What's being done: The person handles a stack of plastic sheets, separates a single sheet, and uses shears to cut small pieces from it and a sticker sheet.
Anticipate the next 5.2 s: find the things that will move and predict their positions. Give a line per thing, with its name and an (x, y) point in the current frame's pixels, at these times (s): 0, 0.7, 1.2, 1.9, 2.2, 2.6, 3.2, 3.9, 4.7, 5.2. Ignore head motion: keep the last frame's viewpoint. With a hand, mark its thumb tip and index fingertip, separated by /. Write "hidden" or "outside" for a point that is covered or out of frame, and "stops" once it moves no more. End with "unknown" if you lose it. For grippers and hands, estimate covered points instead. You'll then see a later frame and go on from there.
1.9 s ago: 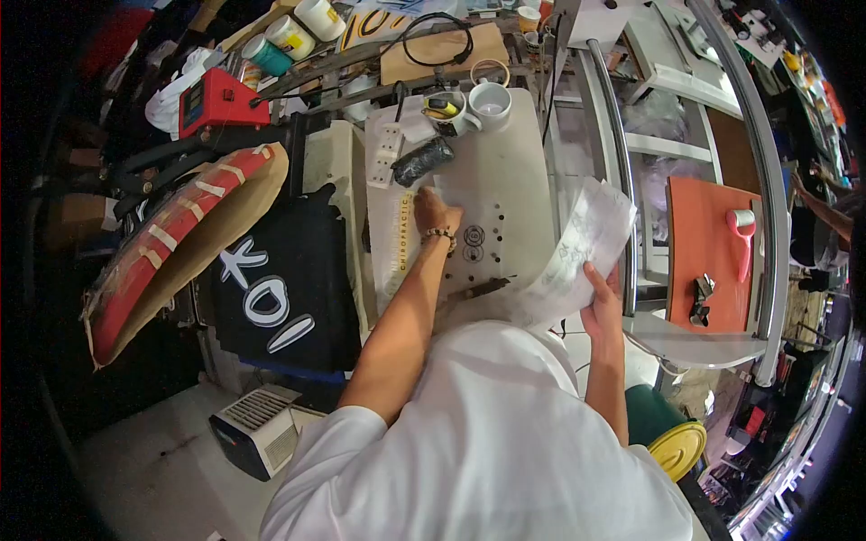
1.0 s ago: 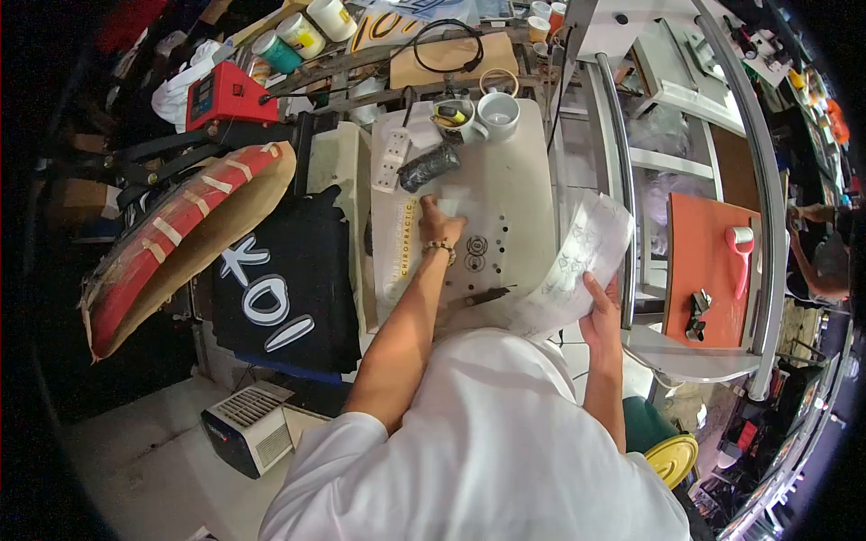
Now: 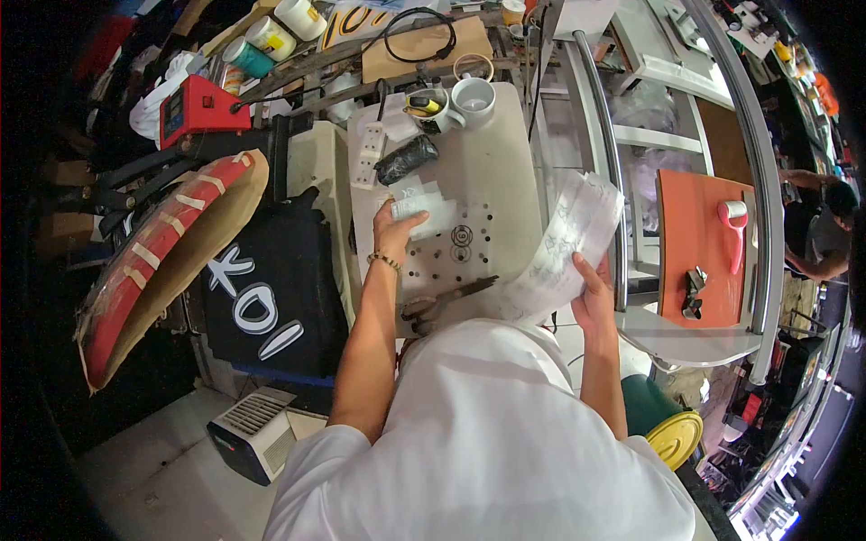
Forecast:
stack of long translucent plastic sheets: (559, 257) (561, 260) (541, 230) (462, 233) (452, 228) (416, 233) (427, 292) (270, 322) stops
bunch of small translucent label pieces: (421, 210) (436, 197) hidden hidden hidden hidden hidden hidden hidden hidden
left hand: (426, 212)/(414, 193) (454, 209)/(422, 189) (501, 286)/(496, 266) (411, 235)/(409, 208) (399, 230)/(395, 206) (406, 280)/(404, 245) (411, 304)/(411, 267) (267, 336)/(252, 315) (464, 233)/(461, 176) (460, 225)/(454, 190)
right hand: (578, 254)/(586, 229) (580, 258)/(592, 231) (556, 237)/(571, 206) (526, 227)/(521, 227) (510, 216)/(503, 215) (449, 220)/(443, 222) (477, 253)/(481, 248) (524, 319)/(558, 299) (553, 315)/(558, 315) (493, 212)/(498, 207)

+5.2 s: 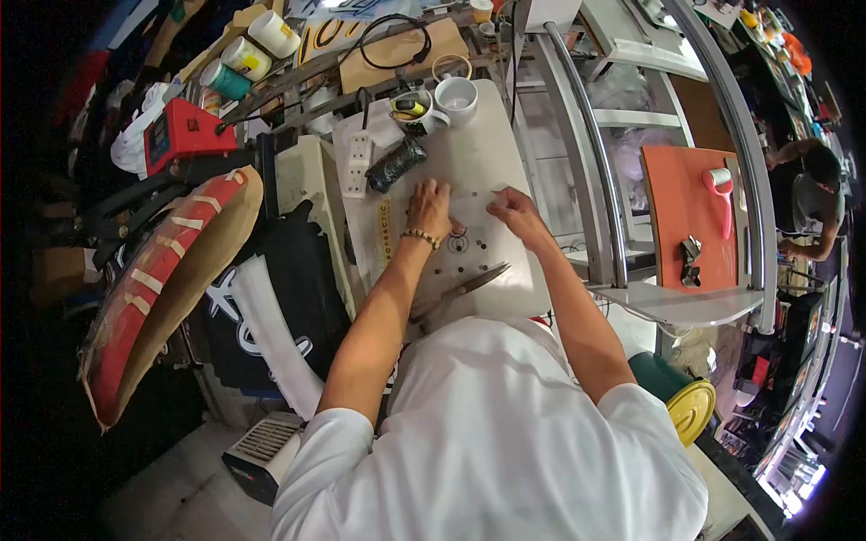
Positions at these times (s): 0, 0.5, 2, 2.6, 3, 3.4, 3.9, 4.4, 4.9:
clear sheet with black dots and round logo: (455, 243) (455, 243) (455, 243) (456, 245) (447, 238) (423, 181) (475, 188) (469, 179) (469, 179)
bunch of small translucent label pieces: hidden (474, 200) (507, 211) (509, 212) (524, 216) (525, 196) (542, 218) (530, 234) (509, 235)
left hand: (456, 223)/(446, 189) (457, 215)/(449, 188) (500, 237)/(475, 183) (437, 234)/(430, 201) (432, 227)/(424, 209) (398, 192)/(389, 172) (439, 186)/(431, 168) (477, 257)/(488, 226) (477, 250)/(464, 218)
right hand: (488, 206)/(491, 200) (496, 191)/(496, 183) (507, 207)/(509, 197) (516, 207)/(521, 195) (534, 213)/(556, 183) (521, 200)/(535, 173) (551, 212)/(556, 197) (543, 230)/(552, 207) (543, 223)/(540, 211)

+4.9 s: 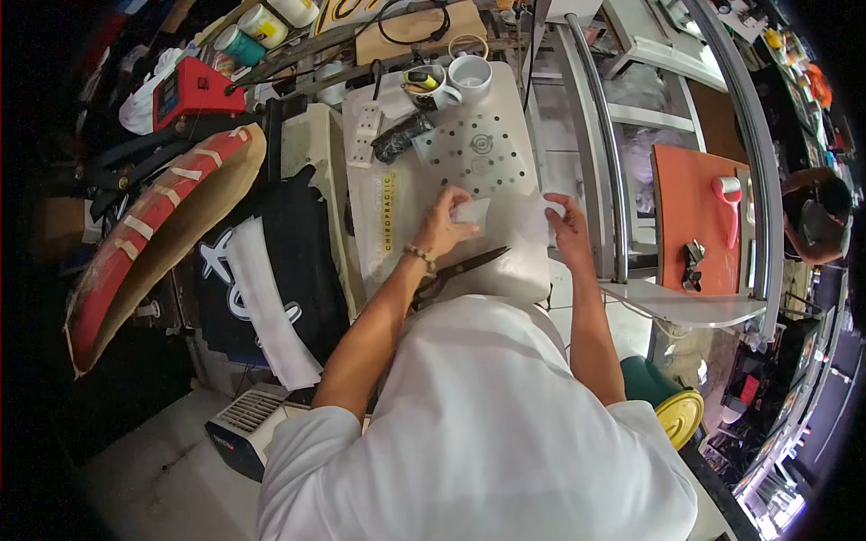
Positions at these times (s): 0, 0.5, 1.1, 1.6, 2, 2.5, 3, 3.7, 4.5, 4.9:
clear sheet with yellow CHIROPRACTIC lettering: (387, 212) (387, 212) (369, 241) (407, 193) (480, 172) stops
bunch of small translucent label pieces: (511, 216) (495, 224) (497, 215) (509, 231) (539, 234) (505, 216) (473, 250) (428, 266) (404, 256) (400, 255)
left hand: (478, 228)/(468, 195) (426, 211)/(387, 190) (377, 249)/(351, 241) (395, 210)/(387, 181) (461, 155)/(447, 130) (464, 212)/(466, 189) (433, 240)/(436, 215) (386, 260)/(390, 267) (301, 224)/(295, 207) (374, 244)/(375, 219)
right hand: (547, 208)/(546, 195) (504, 213)/(507, 202) (502, 211)/(517, 189) (524, 219)/(523, 206) (542, 231)/(547, 211) (524, 227)/(546, 185) (495, 251)/(500, 220) (466, 253)/(452, 249) (438, 242)/(430, 218) (415, 243)/(425, 200)

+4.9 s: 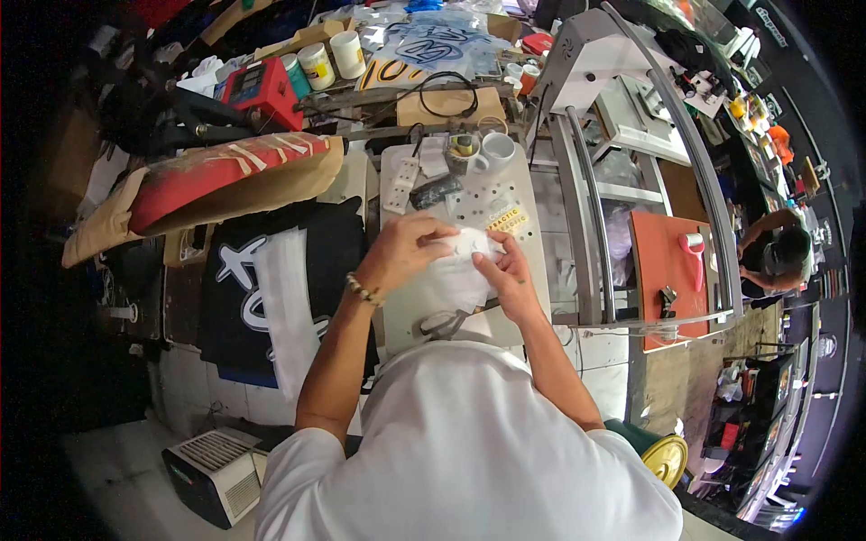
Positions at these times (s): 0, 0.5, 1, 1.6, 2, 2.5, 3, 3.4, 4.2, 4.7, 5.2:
black-handled shears: (456, 319) (456, 319) (456, 319) (456, 319) (456, 319) (456, 319) (456, 319) (463, 312) (427, 233) (419, 242) (419, 242)
bunch of small translucent label pieces: (463, 264) (474, 291) (474, 288) (473, 287) (473, 288) (470, 293) (458, 311) (512, 285) (491, 285) (495, 288) (497, 292)
left hand: (448, 248)/(452, 229) (472, 290)/(465, 257) (477, 320)/(470, 267) (480, 316)/(465, 268) (478, 319)/(461, 274) (474, 318)/(464, 278) (453, 304)/(450, 294) (469, 311)/(461, 295) (430, 242)/(424, 228) (291, 304)/(270, 298) (277, 309)/(263, 308)
right hand: (476, 256)/(481, 227) (500, 252)/(456, 265) (497, 257)/(460, 265) (488, 261)/(455, 272) (489, 262)/(455, 271) (482, 265)/(454, 275) (463, 305)/(457, 300) (515, 288)/(514, 280) (494, 289)/(500, 272) (498, 294)/(503, 270) (443, 295)/(442, 279)

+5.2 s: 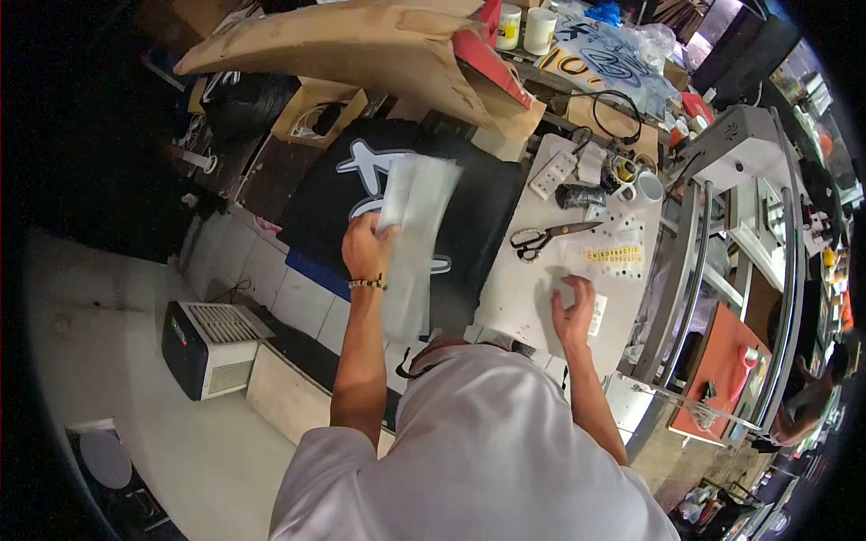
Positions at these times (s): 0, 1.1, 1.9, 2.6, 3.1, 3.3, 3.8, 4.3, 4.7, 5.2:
stack of long translucent plastic sheets: (413, 243) (407, 233) (400, 256) (413, 248) stops
single long plastic sheet with white printed labels: hidden hidden (359, 213) (419, 237) (532, 224) (543, 226) (570, 221) (579, 223) (571, 214) (543, 213)
left hand: (398, 227)/(382, 219) (373, 202)/(373, 202) (340, 197)/(337, 193) (417, 209)/(409, 203) (452, 221)/(454, 210) (460, 224)/(456, 213) (473, 235)/(465, 223) (466, 223)/(464, 214) (468, 220)/(460, 212) (414, 207)/(408, 197)
right hand: (560, 292)/(566, 278) (447, 238)/(444, 226) (432, 241)/(427, 232) (448, 230)/(430, 233) (572, 217)/(567, 209) (582, 218)/(575, 214) (608, 223)/(606, 214) (616, 221)/(612, 211) (617, 221)/(615, 211) (633, 236)/(632, 237)

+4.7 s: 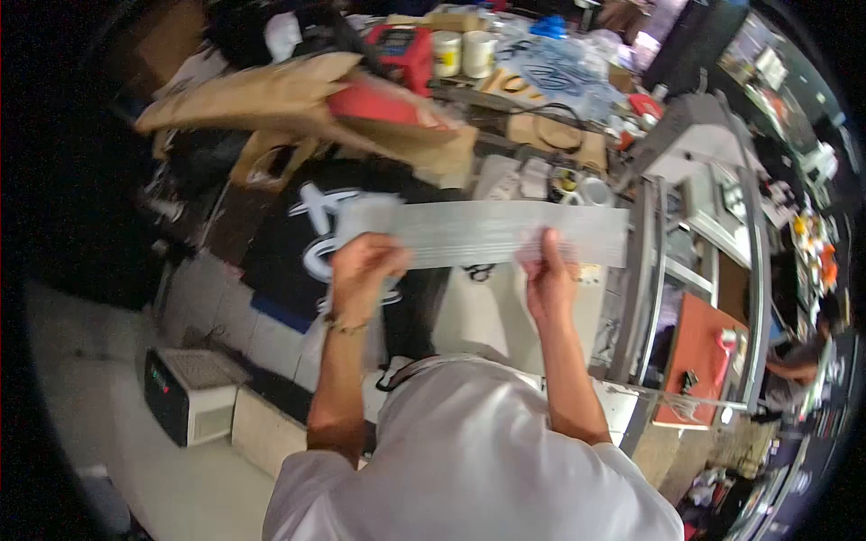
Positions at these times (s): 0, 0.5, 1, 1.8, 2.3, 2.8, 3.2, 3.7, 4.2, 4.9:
single long plastic sheet with white printed labels: (503, 233) (476, 235) (478, 234) (518, 247) (541, 252) (573, 249) (595, 281) (609, 309) (598, 309) (588, 274)
black-handled shears: (496, 258) (496, 258) (496, 258) (496, 258) (496, 258) (496, 258) (496, 258) (511, 248) (510, 273) (509, 325)
left hand: (404, 252)/(396, 244) (354, 244)/(349, 236) (356, 239)/(351, 229) unknown
right hand: (552, 232)/(550, 223) (572, 244)/(573, 245) (578, 252)/(579, 248) (614, 274)/(613, 272) (628, 283)/(624, 280) (651, 283)/(644, 279) (626, 277)/(620, 270) (618, 304)/(613, 299) (606, 305)/(606, 293) (598, 269)/(604, 250)

